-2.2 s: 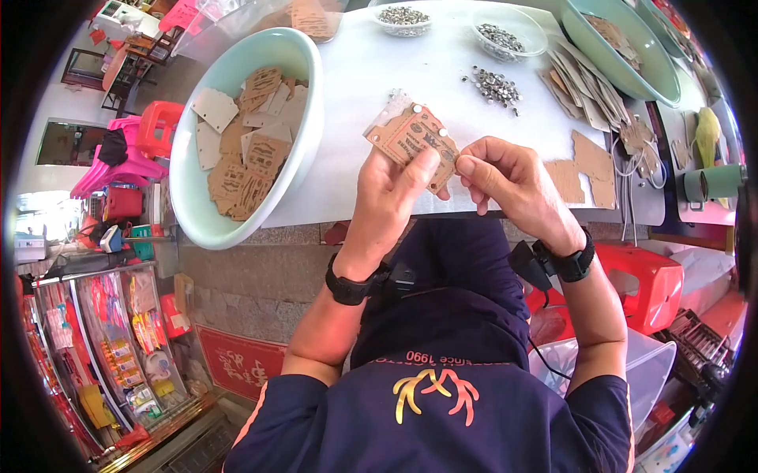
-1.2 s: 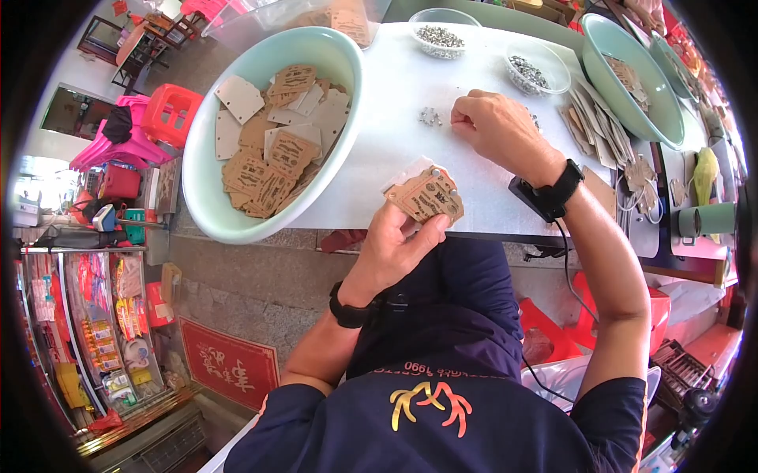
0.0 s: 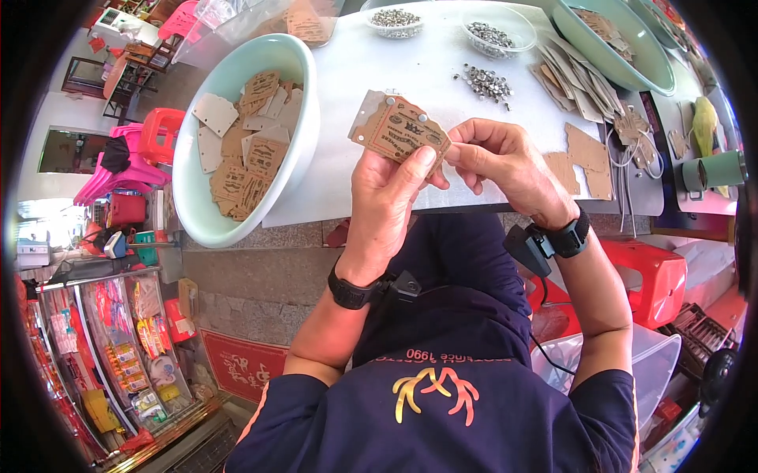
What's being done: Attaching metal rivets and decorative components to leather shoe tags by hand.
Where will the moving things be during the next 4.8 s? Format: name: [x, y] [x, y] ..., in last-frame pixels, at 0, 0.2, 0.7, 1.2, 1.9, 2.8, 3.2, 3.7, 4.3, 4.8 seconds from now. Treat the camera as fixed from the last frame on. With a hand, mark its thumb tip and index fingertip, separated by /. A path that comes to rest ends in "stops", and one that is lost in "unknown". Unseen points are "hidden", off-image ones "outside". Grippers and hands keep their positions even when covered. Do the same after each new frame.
small metal rivet cap: hidden hidden hidden hidden [508, 107] [508, 107] [500, 101] [493, 121] [484, 146] [488, 157]
left hand: [425, 148]/[429, 130] [427, 149]/[431, 130] [430, 155]/[434, 129] [427, 152]/[424, 121] [432, 147]/[422, 118] [429, 148]/[419, 112] stops
right hand: [453, 149]/[446, 156] [453, 151]/[446, 158] [461, 151]/[449, 161] [462, 151]/[447, 158] [463, 139]/[453, 155] [525, 107]/[527, 110] [510, 103]/[519, 106] [496, 148]/[499, 143] [500, 142]/[503, 138] [502, 156]/[504, 152]

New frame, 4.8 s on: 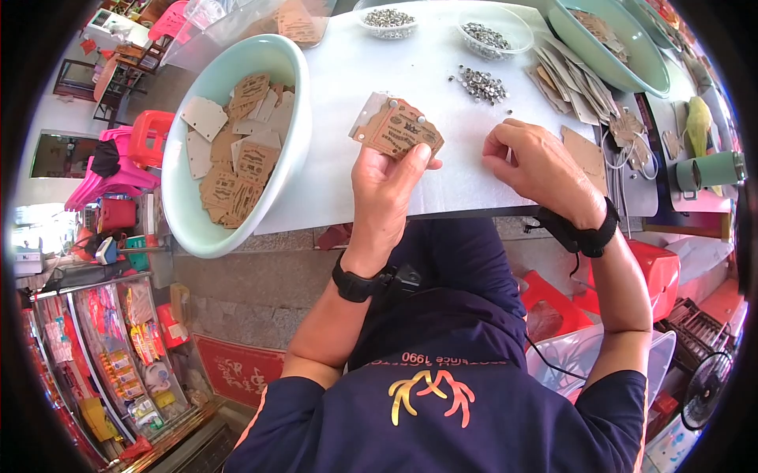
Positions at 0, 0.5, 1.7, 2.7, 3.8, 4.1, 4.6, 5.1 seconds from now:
riveted brown and white leather tag: [396, 128] [400, 129] [417, 133] [412, 148] [435, 153] [599, 23] hidden hidden
small metal rivet cap: [483, 161] [476, 152] [458, 152] hidden hidden hidden hidden hidden
left hand: [421, 146]/[412, 114] [429, 148]/[416, 114] [448, 151]/[433, 123] [445, 163]/[436, 130] [420, 142]/[443, 139] [421, 141]/[443, 147] [427, 149]/[439, 143] [430, 152]/[442, 145]
right hand: [498, 160]/[500, 156] [488, 152]/[483, 163] [462, 158]/[462, 160] [457, 164]/[462, 154] [481, 164]/[481, 176] [620, 63]/[607, 68] [612, 91]/[614, 96] [576, 66]/[582, 73]

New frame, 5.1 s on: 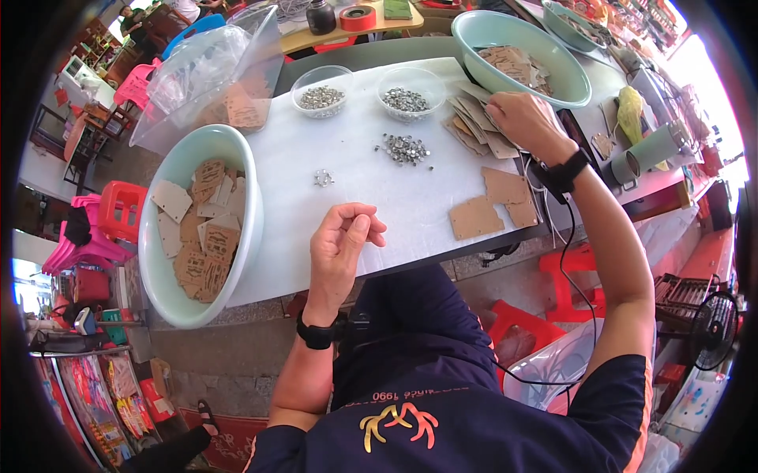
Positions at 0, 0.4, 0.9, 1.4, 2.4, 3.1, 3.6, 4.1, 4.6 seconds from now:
white leather backing piece: hidden hidden [486, 110] [474, 116] [379, 225] [353, 220] [355, 218] [390, 226] [373, 222]
brown printed leather tag: [505, 187] [505, 187] [505, 187] [505, 187] [505, 187] [502, 184] [510, 175] [438, 206] [411, 223]
left hand: [364, 220]/[374, 212] [365, 219]/[374, 213] [366, 220]/[375, 213] [368, 219]/[378, 212] [384, 239]/[346, 184] [316, 211]/[369, 187] [323, 206]/[373, 184] [362, 209]/[404, 200] [342, 210]/[386, 192]
right hand: [491, 107]/[500, 110] [490, 105]/[498, 108] [487, 101]/[493, 105] [502, 116]/[503, 130] [407, 244]/[412, 223] [510, 190]/[516, 174] [527, 182]/[528, 171] [460, 199]/[449, 204] [446, 224]/[431, 215]

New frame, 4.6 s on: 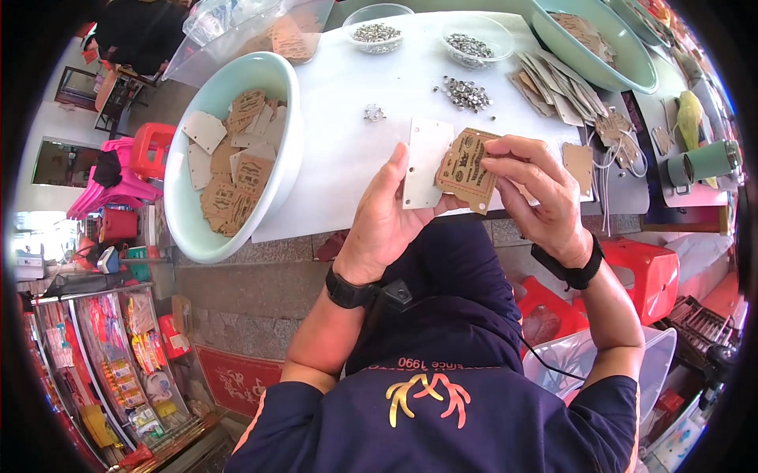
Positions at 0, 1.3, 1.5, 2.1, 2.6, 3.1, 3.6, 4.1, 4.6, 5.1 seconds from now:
white leather backing piece: [426, 163] [423, 166] [428, 167] [431, 165] [431, 163] [436, 168] [429, 162] [402, 152] [425, 169] [432, 166]
brown printed leather tag: [469, 169] [433, 165] [437, 166] [435, 166] [432, 163] [439, 170] [430, 166] [405, 158] [435, 173] [442, 168]
left hand: [393, 144]/[443, 134] [409, 153]/[444, 133] [396, 150]/[444, 135] [393, 146]/[453, 136] [419, 156]/[455, 143] [426, 164]/[459, 145] [422, 160]/[458, 140] [377, 155]/[412, 117] [411, 151]/[428, 146] [394, 152]/[426, 148]
right hand: [506, 178]/[493, 164] [444, 181]/[443, 135] [446, 181]/[448, 134] [454, 166]/[465, 133] [450, 163]/[468, 137] [448, 160]/[477, 148] [457, 147]/[473, 149] [441, 161]/[433, 163] [464, 162]/[456, 163] [469, 163]/[448, 178]

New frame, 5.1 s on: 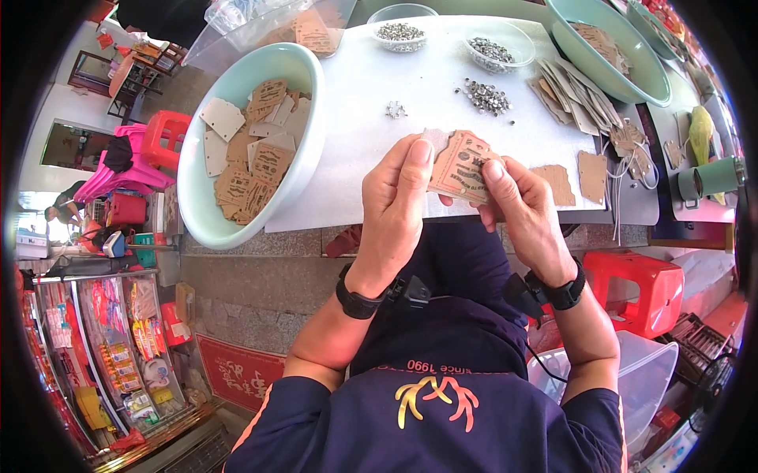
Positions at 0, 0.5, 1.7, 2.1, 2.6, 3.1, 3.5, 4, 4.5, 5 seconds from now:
white leather backing piece: [454, 164] [454, 161] [446, 161] [433, 170] [391, 185] [394, 180] [394, 180] [405, 176] [433, 182] [456, 201]
brown printed leather tag: [464, 167] [464, 164] [461, 164] [446, 173] [401, 185] [403, 182] [403, 182] [416, 177] [443, 188] [464, 210]
small metal rivet post: hidden hidden hidden hidden hidden [403, 116] [425, 121] [436, 136] [434, 153] hidden
left hand: [419, 147]/[449, 146] [415, 146]/[451, 150] [436, 147]/[450, 138] [421, 162]/[435, 150] [375, 179]/[388, 167] [383, 176]/[394, 168] [383, 174]/[394, 169] [396, 168]/[406, 161] [426, 172]/[431, 172] [455, 192]/[455, 190]
right hand: [490, 164]/[468, 178] [486, 162]/[469, 170] [475, 165]/[471, 184] [473, 163]/[459, 169] [442, 116]/[446, 120] [412, 111]/[424, 107] [434, 120]/[441, 116] [447, 129]/[456, 128] [443, 151]/[443, 153] [463, 176]/[463, 175]

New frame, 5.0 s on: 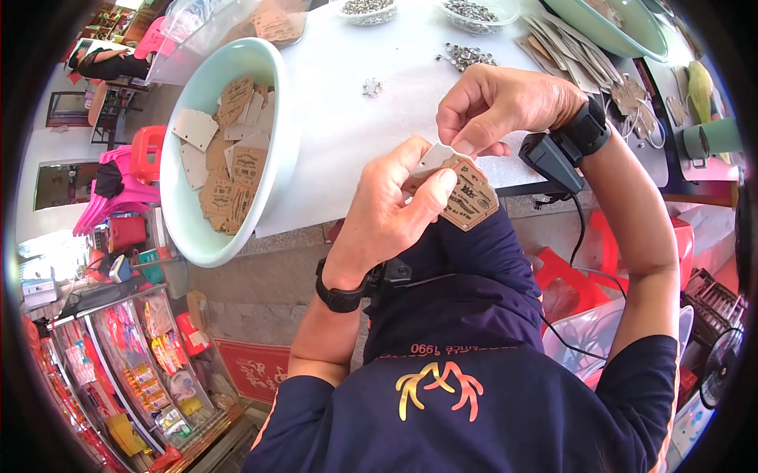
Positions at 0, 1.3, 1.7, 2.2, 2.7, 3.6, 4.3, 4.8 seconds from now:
white leather backing piece: [451, 182] [441, 172] [441, 166] [436, 162] [429, 141] [428, 135] [432, 136] [434, 140]
brown printed leather tag: [461, 192] [451, 182] [450, 174] [444, 174] [438, 148] [436, 140] [443, 140] [445, 146]
left hand: [449, 173]/[448, 169] [440, 161]/[440, 160] [439, 154]/[440, 156] [410, 127]/[420, 150] [401, 120]/[418, 117] [402, 119]/[405, 112] [397, 117]/[406, 104] [409, 121]/[411, 108]
right hand: [456, 154]/[456, 152] [460, 155]/[451, 145] [458, 147]/[447, 146] [446, 144]/[435, 137] [432, 116]/[424, 116] [429, 111]/[422, 114] [438, 108]/[425, 116] [436, 112]/[423, 120]

